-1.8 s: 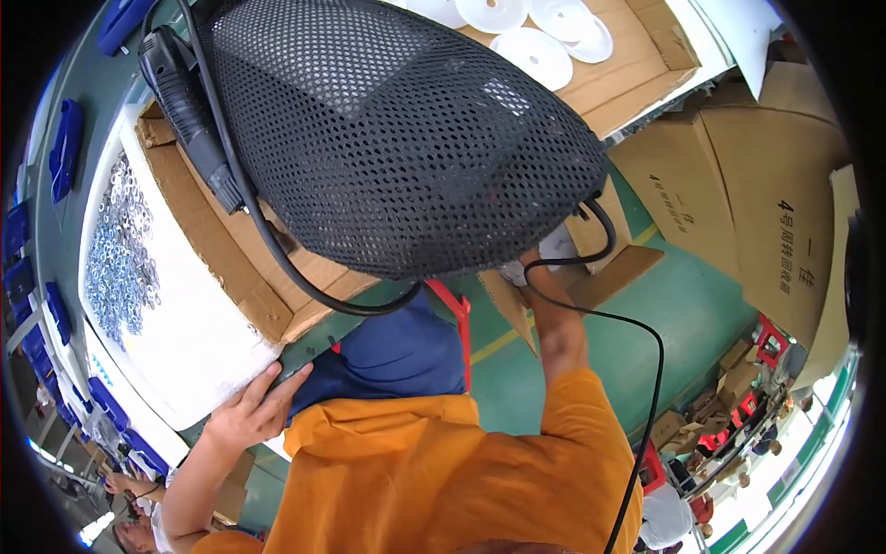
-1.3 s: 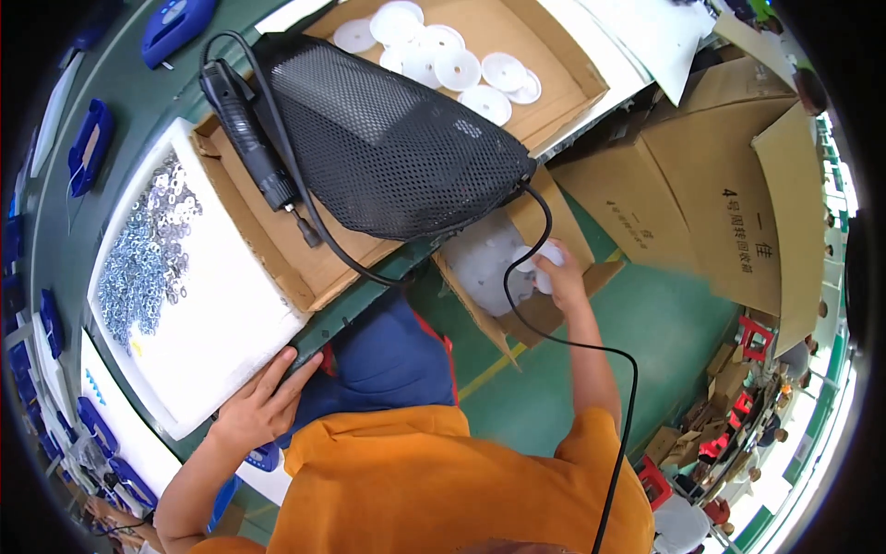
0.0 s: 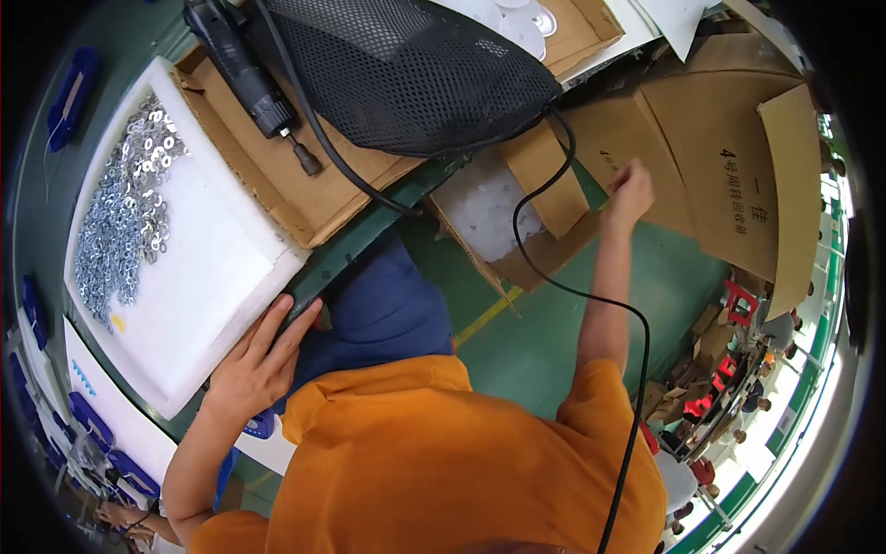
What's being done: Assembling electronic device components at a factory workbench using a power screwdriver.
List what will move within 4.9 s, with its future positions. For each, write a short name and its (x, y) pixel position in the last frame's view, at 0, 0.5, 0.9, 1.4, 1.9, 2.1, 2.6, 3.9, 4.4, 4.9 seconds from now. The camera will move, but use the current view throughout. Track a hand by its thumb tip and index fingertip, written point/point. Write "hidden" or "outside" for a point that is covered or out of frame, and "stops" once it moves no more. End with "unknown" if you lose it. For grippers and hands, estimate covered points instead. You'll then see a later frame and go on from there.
bunch of white plastic discs: hidden hidden hidden hidden hidden hidden hidden (482, 227) (607, 207) outside
left hand: (285, 340)/(299, 313) (275, 355)/(286, 335) (272, 362)/(284, 343) (268, 370)/(282, 353) (267, 365)/(281, 348) (267, 366)/(282, 348) (266, 362)/(285, 343) (280, 350)/(296, 322) (295, 345)/(297, 326) (251, 338)/(252, 324)
right hand: (633, 158)/(621, 169) (474, 248)/(468, 234) (465, 262)/(448, 239) (465, 257)/(460, 244) (477, 255)/(469, 244) (474, 254)/(466, 243) (475, 239)/(468, 229) (484, 238)/(481, 213) (595, 206)/(608, 176) outside

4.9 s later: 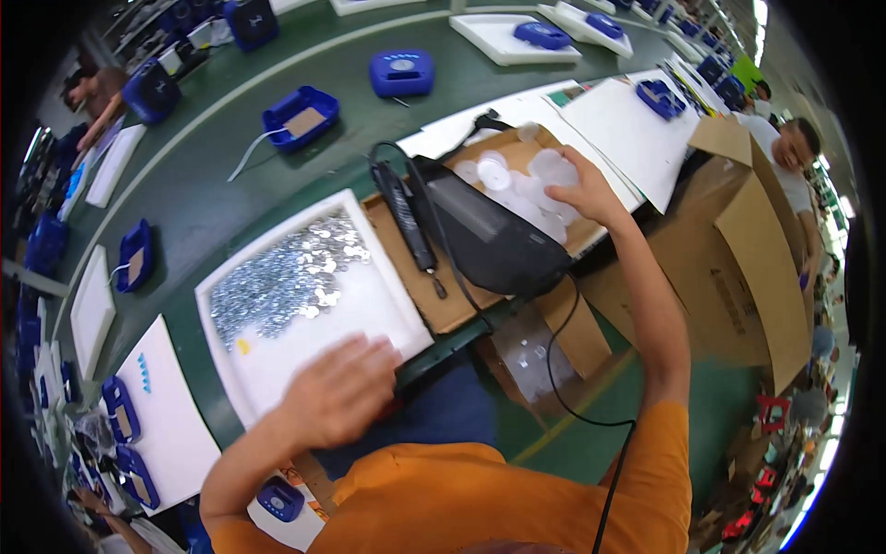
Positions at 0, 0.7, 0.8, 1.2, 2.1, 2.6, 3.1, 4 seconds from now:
blue plastic housing with light-blue buttons: (302, 118) (303, 115) (316, 110) (210, 143) (271, 324) (285, 344) stops
bunch of white plastic discs: (555, 175) (536, 170) (536, 170) hidden hidden hidden hidden hidden
white plastic disc: hidden hidden hidden hidden hidden hidden (538, 142) (488, 177)
left hand: (374, 383)/(382, 371) (297, 153)/(296, 145) (306, 142)/(306, 131) (158, 160)/(174, 157) (198, 304)/(223, 290) (234, 321)/(234, 319) (239, 322)/(240, 320) (231, 285)/(236, 284)
right hand: (547, 192)/(550, 159) (650, 270)/(647, 268) (633, 334)/(630, 335) (484, 400)/(486, 408) (321, 294)/(329, 269) (352, 283)/(370, 282) (534, 138)/(531, 141) (477, 190)/(474, 179)

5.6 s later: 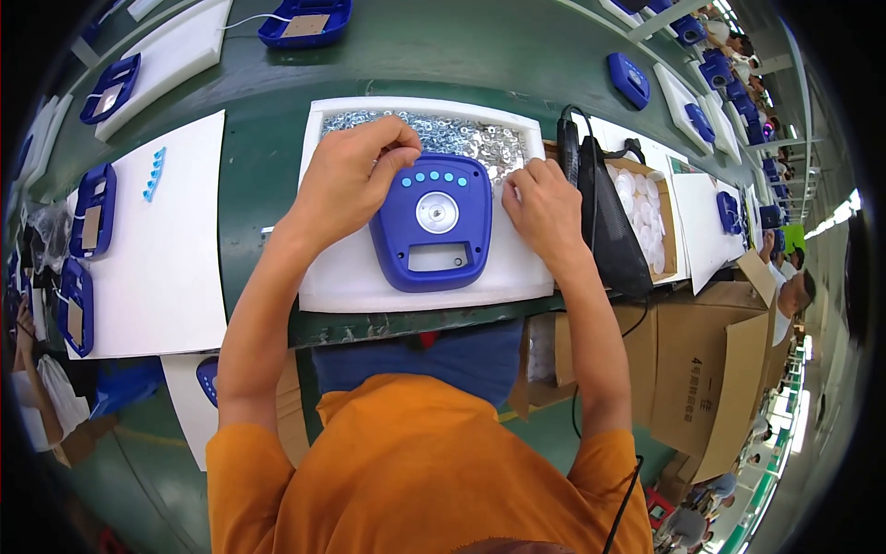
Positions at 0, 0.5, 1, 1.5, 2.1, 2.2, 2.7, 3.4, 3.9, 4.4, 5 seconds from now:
small metal washer: (507, 180) (438, 212) hidden hidden hidden hidden hidden hidden hidden hidden hidden
small metal nut: (418, 151) (434, 169) (446, 208) (437, 213) stops
left hand: (405, 151)/(406, 146) (419, 168)/(418, 164) (439, 210)/(438, 202) (420, 219)/(419, 216) (404, 217)/(422, 199) (406, 223)/(424, 205) (413, 229)/(427, 209) (407, 233)/(421, 209) unknown
right hand: (507, 187)/(511, 186) (455, 225)/(458, 219) (477, 223)/(485, 217) (482, 235)/(486, 229) (422, 290)/(429, 242) (431, 281)/(439, 235) (436, 277)/(449, 236) (426, 285)/(441, 240) (430, 280)/(442, 242) stops

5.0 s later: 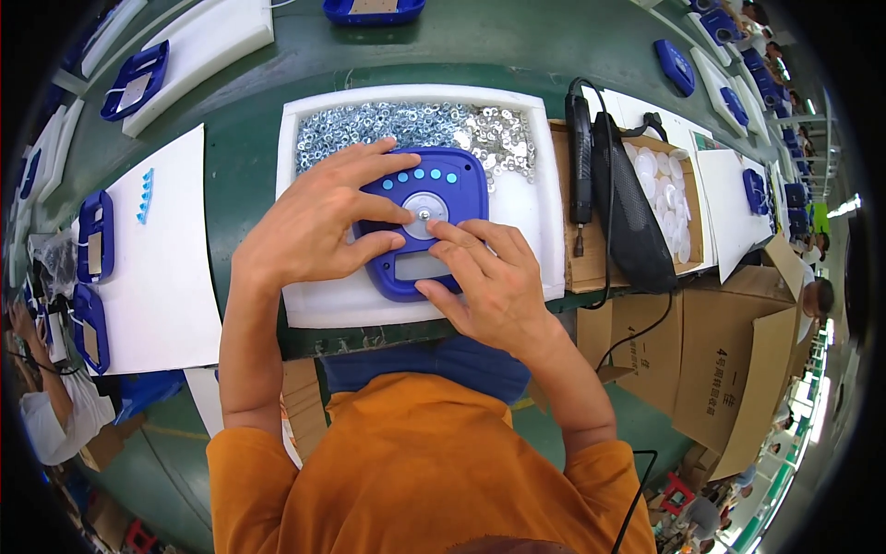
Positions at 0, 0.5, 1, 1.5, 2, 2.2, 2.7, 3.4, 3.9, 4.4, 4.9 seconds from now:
blue plastic housing with light-blue buttons: (422, 223) (422, 223) (422, 223) (422, 223) (422, 223) (422, 223) (422, 223) (422, 223) (422, 216) (395, 173) outside
blue plastic housing with light-blue buttons: (374, 10) (374, 10) (374, 10) (374, 10) (374, 10) (374, 10) (374, 10) (374, 10) (374, 10) outside outside
black power screwdriver: (580, 159) (580, 159) (603, 138) (615, 209) (500, 180) (476, 167) (481, 172) (640, 146) (576, 145) stops
white plastic disc: (424, 215) (423, 214) (423, 214) (423, 214) (423, 214) (423, 214) (423, 214) (423, 214) (423, 214) (388, 158) outside
small metal nut: (424, 215) (424, 215) (424, 215) (424, 215) (424, 215) (424, 215) (424, 215) (424, 215) (424, 215) (389, 158) outside
left hand: (390, 244)/(408, 221) (378, 228)/(398, 216) (375, 221)/(412, 212) (377, 217)/(412, 212) (380, 216)/(417, 210) (380, 219)/(418, 212) (376, 222)/(412, 215) (366, 221)/(403, 213) (397, 291)/(405, 270) (370, 267)/(366, 242) (401, 33)/outside
right hand: (429, 284)/(439, 251) (489, 220)/(497, 196) (593, 142)/(620, 133) (630, 177)/(613, 135) (436, 159)/(483, 122) (410, 167)/(453, 125) (406, 159)/(444, 137) (638, 104)/(635, 106) (569, 106)/(587, 104) (478, 33)/(476, 12) (572, 1)/outside

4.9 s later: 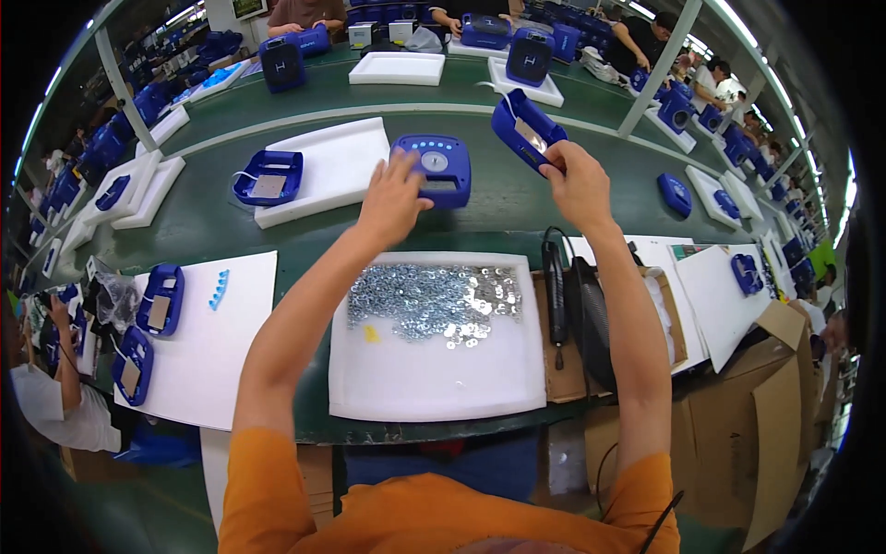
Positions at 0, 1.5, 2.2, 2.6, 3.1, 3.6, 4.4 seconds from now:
blue plastic housing with light-blue buttons: (431, 170) (480, 208) stops
blue plastic housing with light-blue buttons: (529, 133) (444, 354) stops
white plastic disc: (433, 162) (483, 199) stops
white plastic disc: hidden hidden hidden (632, 306) (522, 325) (450, 345) (454, 345)
small metal nut: hidden hidden hidden (433, 281) (428, 295) (429, 304) (438, 310)
left hand: (427, 207)/(420, 178) (370, 317)/(371, 314) (378, 302)/(378, 304) (427, 285)/(423, 282) (422, 298)/(420, 294) (424, 307)/(420, 301) (426, 315)/(425, 310)
right hand: (545, 169)/(552, 162) (499, 345)/(506, 346) (647, 303)/(647, 300) (625, 315)/(627, 297) (528, 343)/(528, 289) (459, 363)/(444, 311) (527, 321)/(530, 317)

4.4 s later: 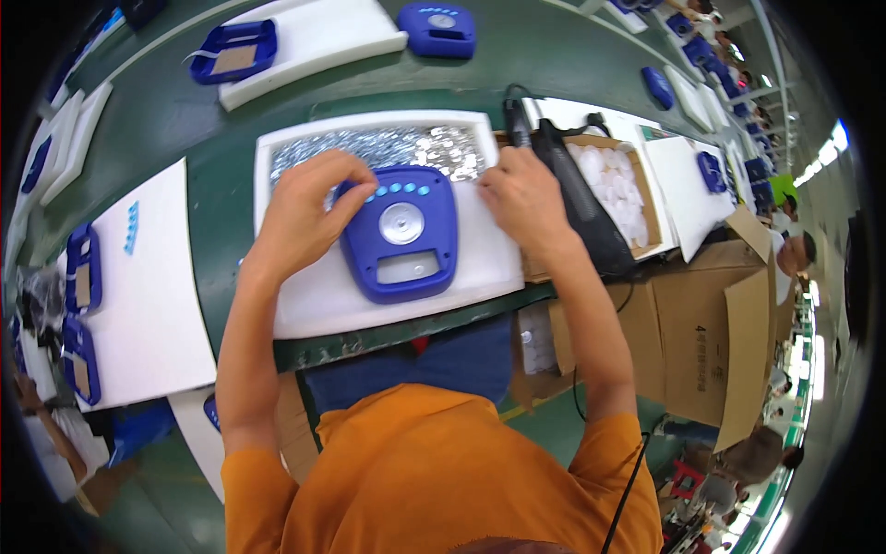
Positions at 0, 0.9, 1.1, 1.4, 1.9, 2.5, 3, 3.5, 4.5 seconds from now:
small metal washer: hidden (464, 187) (429, 210) (399, 224) (401, 227) (396, 227) hidden hidden hidden
small metal nut: (375, 184) (378, 193) (389, 200) (391, 205) (400, 214) (396, 211) (396, 224) stops
left hand: (361, 192)/(358, 187) (367, 199)/(366, 194) (378, 206)/(379, 197) (380, 211)/(379, 202) (388, 218)/(387, 211) (384, 216)/(385, 208) (382, 235)/(382, 229) (372, 237)/(385, 220) (376, 243)/(390, 219)
right hand: (481, 190)/(484, 186) (470, 190)/(474, 188) (436, 216)/(441, 210) (418, 236)/(418, 228) (423, 243)/(412, 232) (419, 231)/(417, 219) (446, 228)/(446, 222) (402, 289)/(403, 254) (400, 286)/(401, 252)

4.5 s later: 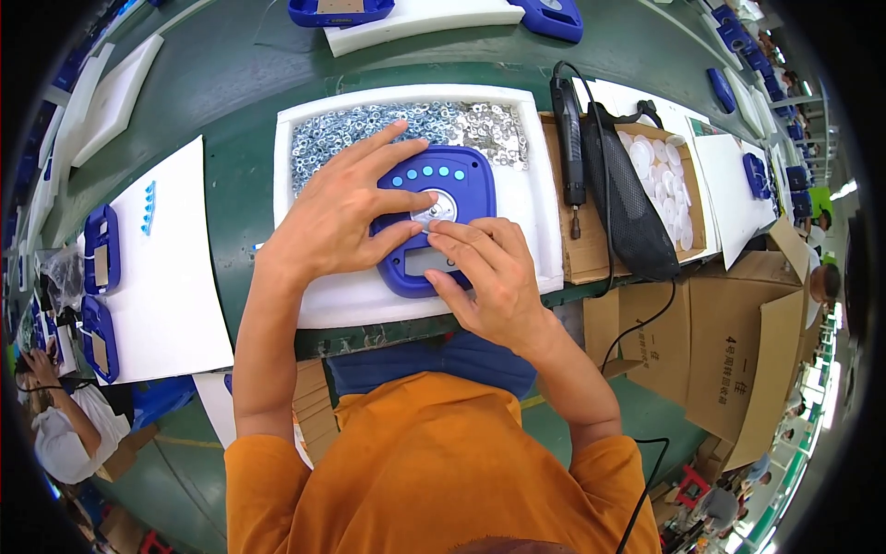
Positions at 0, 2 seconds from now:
black power screwdriver: (569, 141) (603, 155)
left hand: (411, 226)/(429, 200) (408, 219)/(416, 213)
right hand: (435, 275)/(437, 239) (573, 149)/(577, 93)

